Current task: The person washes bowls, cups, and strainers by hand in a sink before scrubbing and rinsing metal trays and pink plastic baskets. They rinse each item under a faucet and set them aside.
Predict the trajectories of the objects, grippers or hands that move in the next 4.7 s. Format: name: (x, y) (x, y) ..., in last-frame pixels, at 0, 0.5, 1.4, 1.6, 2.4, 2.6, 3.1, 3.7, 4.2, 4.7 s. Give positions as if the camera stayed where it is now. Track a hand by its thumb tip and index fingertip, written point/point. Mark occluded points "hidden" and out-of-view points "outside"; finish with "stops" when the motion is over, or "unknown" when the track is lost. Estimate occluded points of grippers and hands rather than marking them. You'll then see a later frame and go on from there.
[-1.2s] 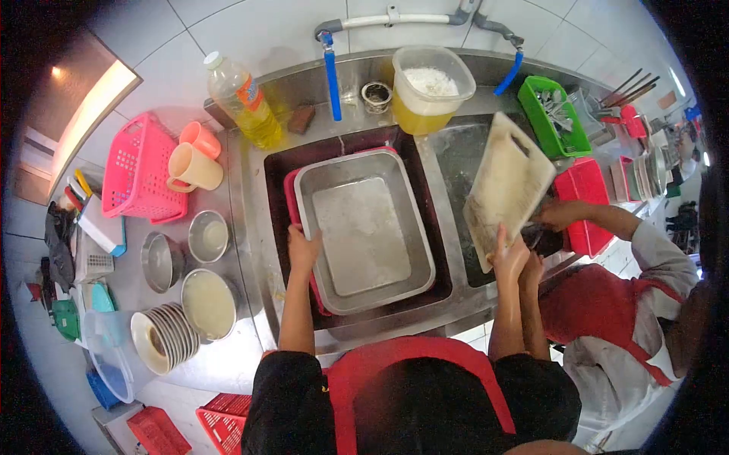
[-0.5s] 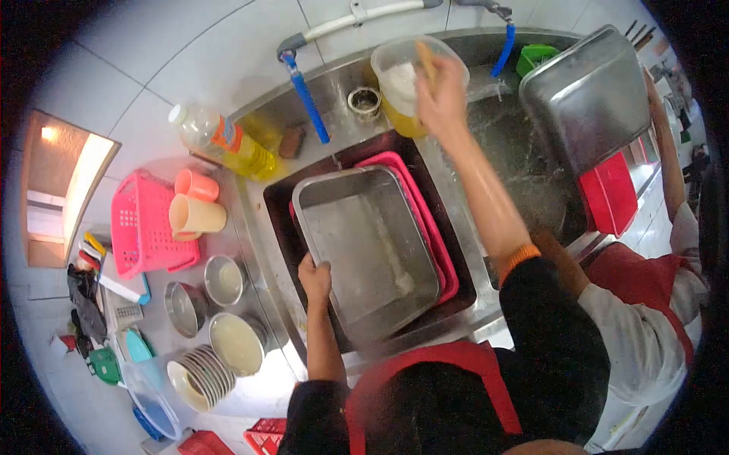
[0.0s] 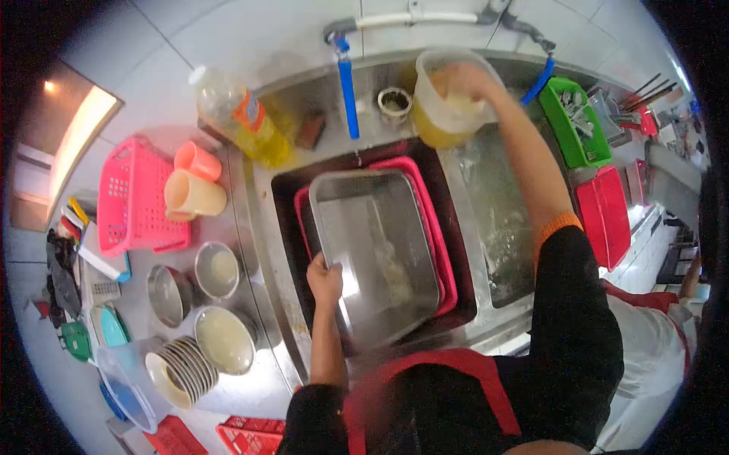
large steel tray: (374, 256) (384, 245) (389, 246) (393, 256) (351, 312) (451, 297) (564, 253) (513, 225) (539, 205) (539, 205)
pink plastic strainer basket: (424, 216) (424, 216) (424, 216) (424, 216) (424, 216) (424, 216) (424, 216) (424, 216) (375, 254) (363, 239)
yellow-brown sponge: (442, 82) (356, 208) (368, 262) (396, 259) (474, 270) hidden hidden hidden (548, 175) (411, 131)
left hand: (335, 264)/(335, 252) (342, 259)/(343, 252) (353, 271)/(353, 263) (353, 292)/(353, 294) (309, 426)/(311, 428) (358, 432)/(348, 426) (499, 287)/(512, 273) (529, 232)/(525, 215) (333, 249)/(323, 244) (315, 258)/(311, 240)
right hand: (448, 84)/(444, 81) (348, 224)/(345, 207) (369, 281)/(360, 268) (397, 263)/(391, 258) (457, 233)/(456, 212) (511, 228)/(514, 199) (590, 233)/(598, 226) (546, 200)/(550, 200) (552, 181)/(558, 164) (367, 68)/(389, 51)

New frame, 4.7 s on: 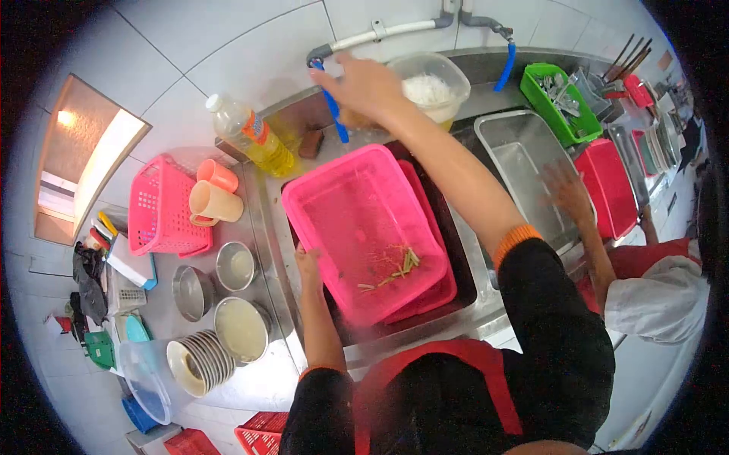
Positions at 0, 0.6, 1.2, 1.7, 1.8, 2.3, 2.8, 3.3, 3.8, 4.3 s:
pink plastic strainer basket: (364, 233) (378, 226) (348, 250) (320, 255) (329, 252) (313, 244) (279, 279) (206, 335) (212, 280) (260, 237)
yellow-brown sponge: (353, 117) (392, 197) (413, 244) (400, 283) stops
left hand: (320, 250)/(316, 235) (331, 228)/(332, 219) (314, 267)/(313, 256) (314, 322)/(312, 317) (332, 330)/(329, 326) (324, 351)/(320, 346) (283, 366)/(281, 368) (238, 423)/(230, 422) (232, 378)/(232, 379) (259, 320)/(256, 313)
right hand: (331, 82)/(350, 66) (315, 65)/(321, 57) (396, 226)/(408, 223) (349, 272)/(356, 264) (349, 267)/(358, 261) (311, 341)/(302, 332) (320, 351)/(310, 343) (308, 374)/(305, 367) (326, 303)/(326, 298) (358, 89)/(363, 89)

